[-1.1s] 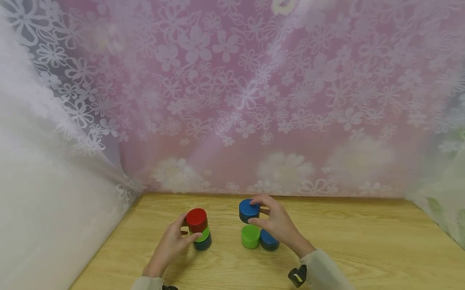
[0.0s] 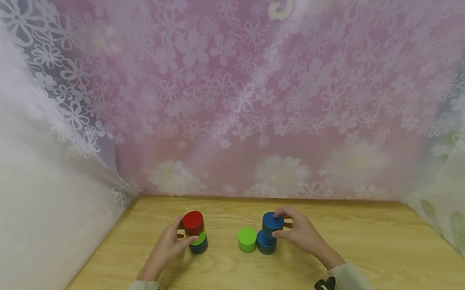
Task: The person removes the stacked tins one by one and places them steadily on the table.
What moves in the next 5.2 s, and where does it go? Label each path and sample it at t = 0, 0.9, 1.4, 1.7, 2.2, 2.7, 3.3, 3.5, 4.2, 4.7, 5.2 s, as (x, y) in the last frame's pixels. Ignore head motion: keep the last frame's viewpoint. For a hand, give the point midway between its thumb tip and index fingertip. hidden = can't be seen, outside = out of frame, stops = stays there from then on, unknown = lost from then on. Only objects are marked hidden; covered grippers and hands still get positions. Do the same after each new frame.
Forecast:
blue round tin: (272, 224) (286, 233) (288, 238) (289, 242) stops
left hand: (201, 225) (201, 225) (201, 226) (201, 226) (201, 226) (201, 226) (203, 227) (201, 228) (200, 232) stops
right hand: (276, 224) (290, 235) (292, 240) (294, 245) (291, 247) (287, 241) (279, 222) (271, 218) (244, 213) (230, 213) (219, 214)

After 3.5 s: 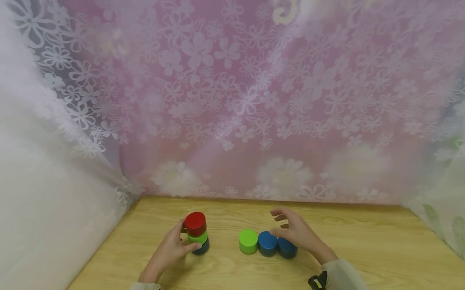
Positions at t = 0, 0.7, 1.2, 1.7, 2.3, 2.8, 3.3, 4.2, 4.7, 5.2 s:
red round tin: (195, 224) (195, 224) (195, 224) (195, 224) (195, 224) (195, 224) (196, 224) (200, 223) (212, 218) (222, 215)
left hand: (203, 229) (202, 233) (201, 235) stops
right hand: (273, 219) (246, 214) (232, 214) (221, 215) (210, 215) (203, 217) (199, 222) (203, 223) (215, 218) (224, 215)

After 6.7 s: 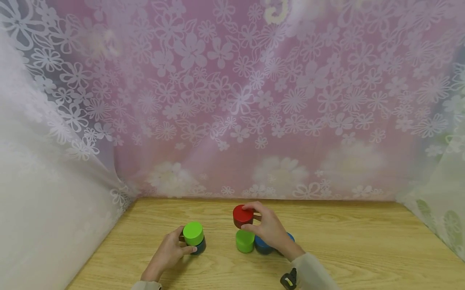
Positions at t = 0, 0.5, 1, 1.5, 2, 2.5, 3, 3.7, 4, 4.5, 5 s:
red round tin: (243, 216) (251, 217) (261, 216) (270, 220) (277, 221) (286, 222) (289, 225) (296, 230) (302, 232) (308, 237) (307, 244)
right hand: (245, 216) (252, 217) (263, 217) (273, 220) (280, 221) (287, 222) (291, 225) (298, 230) (304, 234) (310, 240) (312, 248)

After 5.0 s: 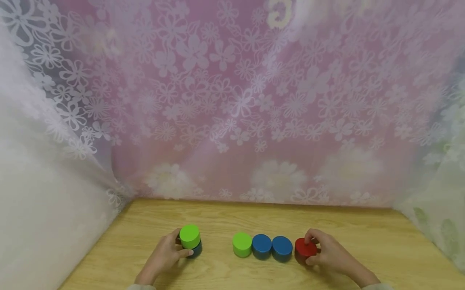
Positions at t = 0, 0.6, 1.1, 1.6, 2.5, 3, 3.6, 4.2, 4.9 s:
right hand: (310, 254) (308, 256) (290, 224) (259, 220) (218, 226) (208, 229) (199, 231) (195, 234) (194, 235)

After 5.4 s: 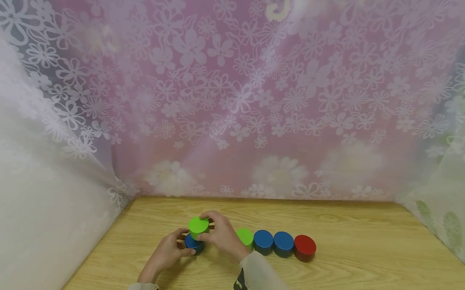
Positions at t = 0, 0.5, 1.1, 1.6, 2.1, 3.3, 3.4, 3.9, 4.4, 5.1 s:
green round tin: (199, 228) (210, 221) (224, 219) (235, 220) (249, 222) (282, 222) (283, 222) (293, 224) (301, 227) (312, 232)
right hand: (202, 227) (213, 220) (228, 218) (238, 219) (252, 220) (284, 220) (286, 220) (295, 223) (303, 225) (314, 231)

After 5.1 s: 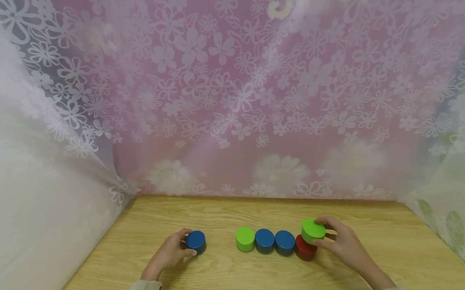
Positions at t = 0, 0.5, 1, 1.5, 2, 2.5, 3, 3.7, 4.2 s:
green round tin: (313, 231) (320, 234) (325, 236) (329, 240) (329, 246) (329, 251) stops
blue round tin: (195, 242) (195, 242) (195, 242) (195, 242) (195, 242) (195, 242) (195, 242) (199, 242) (219, 238)
right hand: (315, 230) (322, 233) (328, 236) (331, 239) (331, 243) (330, 248) (329, 239) (327, 225) (332, 226)

